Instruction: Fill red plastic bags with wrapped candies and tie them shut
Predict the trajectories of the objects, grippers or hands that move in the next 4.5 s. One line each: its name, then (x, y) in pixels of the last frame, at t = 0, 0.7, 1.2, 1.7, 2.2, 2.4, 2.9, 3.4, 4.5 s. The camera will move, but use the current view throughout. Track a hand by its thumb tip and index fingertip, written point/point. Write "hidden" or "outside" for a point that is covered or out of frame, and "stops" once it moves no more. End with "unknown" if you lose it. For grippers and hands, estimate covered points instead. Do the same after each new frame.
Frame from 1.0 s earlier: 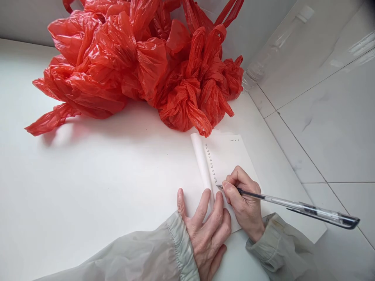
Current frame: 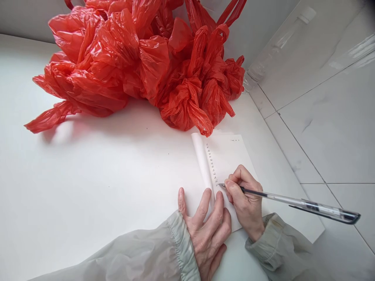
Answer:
black and clear pen: (289, 201) (288, 197) (261, 175) (225, 195) (217, 178) (233, 158) hidden hidden (274, 161)
white notepad: (226, 174) (226, 174) (226, 174) (226, 174) (236, 181) (249, 167) (269, 175) (269, 175) (260, 155)
red plastic bag of candies: (79, 87) (79, 87) (79, 87) (79, 87) (79, 87) (79, 87) (79, 87) (98, 159) (106, 167)
left hand: (226, 237)/(227, 214) (226, 237)/(226, 214) (216, 246)/(231, 216) (173, 218)/(185, 198) (159, 213)/(174, 203) (163, 219)/(174, 208) (135, 248)/(159, 245) unknown
right hand: (227, 180)/(235, 192) (230, 177)/(239, 190) (236, 178)/(256, 190) (217, 191)/(230, 204) (212, 190)/(208, 169) (229, 172)/(225, 156) (92, 135)/(57, 118) (119, 181)/(99, 186) (272, 165)/(268, 165)

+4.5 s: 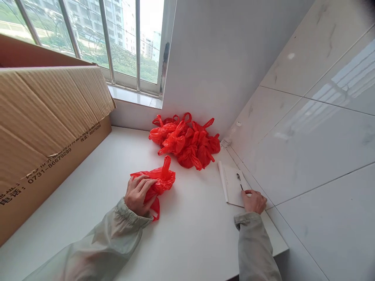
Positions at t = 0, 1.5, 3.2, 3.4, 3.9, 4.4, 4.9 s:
red plastic bag of candies: (157, 181) (151, 189) (165, 184) (165, 184) (162, 180) (162, 182) (163, 187)
left hand: (154, 191)/(157, 181) (156, 195)/(153, 190) (135, 180)/(139, 178) (136, 181)/(140, 180) (131, 184)/(138, 194) (113, 197)/(134, 192) (132, 222)/(156, 215)
right hand: (244, 191)/(243, 193) (159, 192)/(159, 187) (204, 176)/(197, 171) (212, 174)/(205, 176) (193, 178)/(190, 179) (184, 182)/(193, 187) (188, 194)/(182, 186)

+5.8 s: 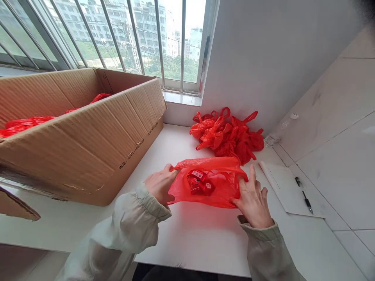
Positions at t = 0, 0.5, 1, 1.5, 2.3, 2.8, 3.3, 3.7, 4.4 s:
red plastic bag of candies: (206, 183) (214, 179) (208, 176) (213, 176) (206, 175) (204, 165) (195, 166) (190, 155) (196, 156)
left hand: (169, 197)/(179, 175) (184, 183)/(192, 161) (175, 180)/(184, 163) (181, 179)/(190, 162) (181, 171)/(197, 156) (166, 131)/(166, 126) (165, 129)/(156, 125) (143, 127)/(130, 118) (164, 148)/(163, 136)
right hand: (238, 193)/(237, 179) (198, 185)/(201, 184) (209, 179)/(209, 180) (210, 175)/(209, 175) (226, 181)/(218, 174) (256, 163)/(256, 156) (241, 162)/(240, 161) (270, 140)/(278, 124) (262, 139)/(265, 137)

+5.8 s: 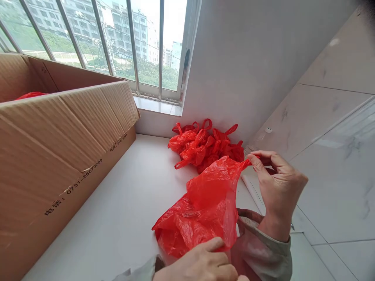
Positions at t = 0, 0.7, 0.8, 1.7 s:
red plastic bag of candies: (202, 215) (188, 225) (187, 230) (164, 232)
left hand: outside (213, 252)/(205, 216) (213, 249)/(206, 235) unknown
right hand: (252, 155)/(251, 156) (196, 216)/(187, 215) (188, 226)/(175, 226) (203, 191)/(206, 192)

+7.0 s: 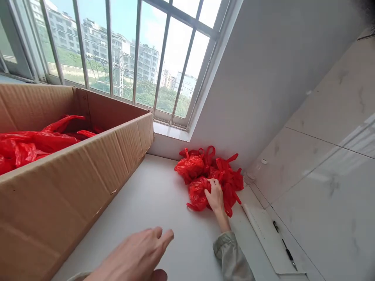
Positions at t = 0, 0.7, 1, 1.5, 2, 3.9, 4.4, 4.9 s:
red plastic bag of candies: (89, 135) (89, 135) (89, 135) (89, 135) (89, 135) (89, 135) (87, 152) (111, 124)
red plastic bag of candies: (200, 194) (196, 249) (182, 237) (189, 223) (187, 223) (164, 222) stops
left hand: (159, 266)/(173, 245) (194, 234)/(198, 215) (181, 216)/(191, 211) (188, 220)/(198, 212) (179, 209)/(182, 217) (0, 179)/(54, 162) (19, 188)/(25, 187) unknown
right hand: (209, 187)/(206, 181) (198, 202)/(196, 205) (204, 216)/(198, 198) (198, 217)/(193, 208) (209, 210)/(204, 209) (124, 124)/(123, 133) (95, 139)/(100, 143) (121, 111)/(120, 118)

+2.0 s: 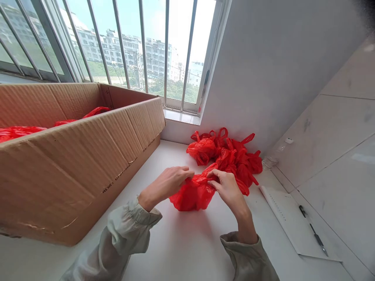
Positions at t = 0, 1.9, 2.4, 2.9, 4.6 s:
red plastic bag of candies: (101, 117) (101, 117) (106, 133) (120, 108) (125, 136)
red plastic bag of candies: (192, 193) (172, 191) stops
left hand: (182, 178)/(185, 184) (53, 150)/(85, 140) (68, 159)/(71, 159) unknown
right hand: (212, 181)/(207, 180) (119, 96)/(122, 107) (110, 122)/(115, 125) (126, 95)/(127, 102) (123, 130)/(128, 130)

